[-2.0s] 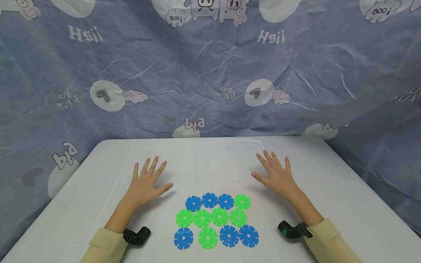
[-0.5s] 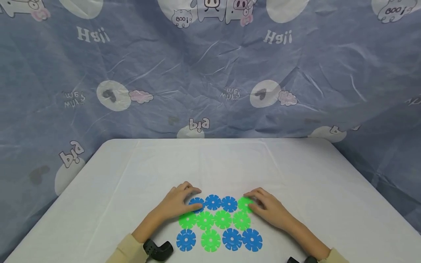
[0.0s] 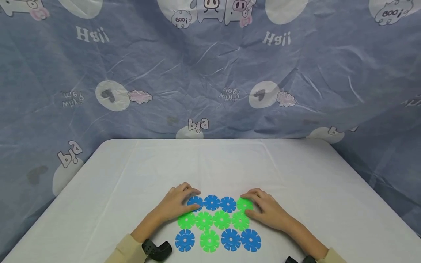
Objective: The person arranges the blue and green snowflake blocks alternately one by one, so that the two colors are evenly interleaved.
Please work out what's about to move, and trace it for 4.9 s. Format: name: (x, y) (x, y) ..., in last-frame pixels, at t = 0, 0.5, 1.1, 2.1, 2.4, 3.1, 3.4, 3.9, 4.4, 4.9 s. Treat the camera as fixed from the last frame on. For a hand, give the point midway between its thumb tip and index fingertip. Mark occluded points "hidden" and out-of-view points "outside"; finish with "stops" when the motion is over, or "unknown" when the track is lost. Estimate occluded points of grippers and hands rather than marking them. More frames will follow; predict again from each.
blue snowflake block: (195, 204) (194, 202) (187, 185) (175, 179) (176, 181) (171, 181) stops
green snowflake block: (245, 205) (245, 205) (249, 199) (250, 198) (249, 197) (248, 198) (248, 198) (247, 199) (247, 200) (242, 190)
left hand: (205, 201) (203, 200) (194, 181) (180, 179) (180, 181) (175, 181) stops
right hand: (247, 204) (247, 204) (253, 198) (252, 198) (251, 197) (251, 198) (251, 198) (250, 198) (250, 198) (244, 189)

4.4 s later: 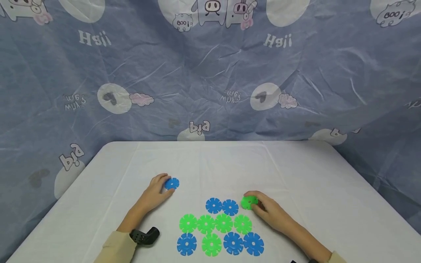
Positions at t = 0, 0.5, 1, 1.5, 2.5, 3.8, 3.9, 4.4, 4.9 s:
green snowflake block: (249, 202) (244, 193) (211, 185) (193, 182) (189, 184) stops
right hand: (252, 201) (246, 192) (213, 184) (197, 179) (194, 181) (192, 186) (192, 186) (192, 186) (205, 196)

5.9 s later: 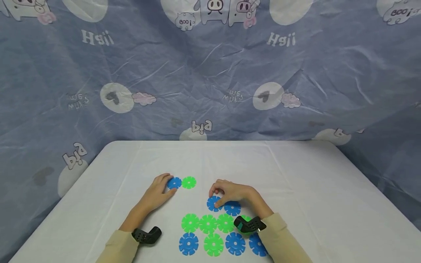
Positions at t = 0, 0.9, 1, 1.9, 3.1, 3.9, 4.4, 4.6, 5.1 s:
blue snowflake block: (214, 204) (216, 202) (215, 202) (206, 182) stops
right hand: (217, 204) (217, 204) (216, 203) (208, 179) (210, 184) (209, 184) (199, 192) (193, 205) (190, 223)

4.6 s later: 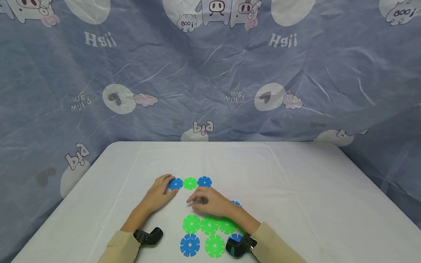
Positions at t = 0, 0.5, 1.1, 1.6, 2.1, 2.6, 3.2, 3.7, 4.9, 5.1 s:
green snowflake block: (192, 224) (192, 224) (191, 222) (193, 214) (212, 183) (223, 174) (222, 175) (221, 180) stops
right hand: (194, 206) (191, 224) (191, 223) (193, 213) (213, 180) (227, 170) (227, 174) (225, 178) stops

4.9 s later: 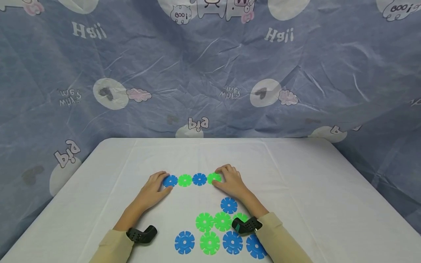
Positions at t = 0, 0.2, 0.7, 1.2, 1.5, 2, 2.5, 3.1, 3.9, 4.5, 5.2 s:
blue snowflake block: (184, 243) (184, 243) (184, 243) (184, 243) (184, 243) (184, 242) (185, 243) (186, 241) (186, 237) (197, 211) (230, 177)
blue snowflake block: (257, 247) (257, 247) (257, 247) (257, 247) (252, 250) (243, 255) (248, 258) stops
right hand: (218, 177) (218, 177) (218, 176) (203, 183) (189, 206) (182, 242) (182, 246) (183, 246) (184, 240) (196, 209) (233, 173)

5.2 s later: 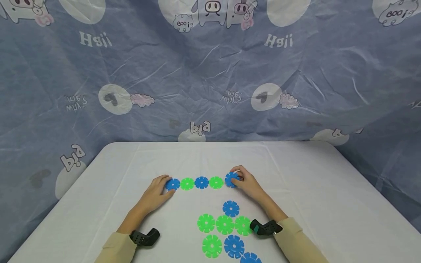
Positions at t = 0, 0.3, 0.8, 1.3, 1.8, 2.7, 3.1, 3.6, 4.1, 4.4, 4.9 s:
right hand: (235, 176) (236, 177) (235, 179) (233, 181) (232, 182) (233, 178) (226, 179) (220, 195) (212, 217) (210, 221) (209, 222)

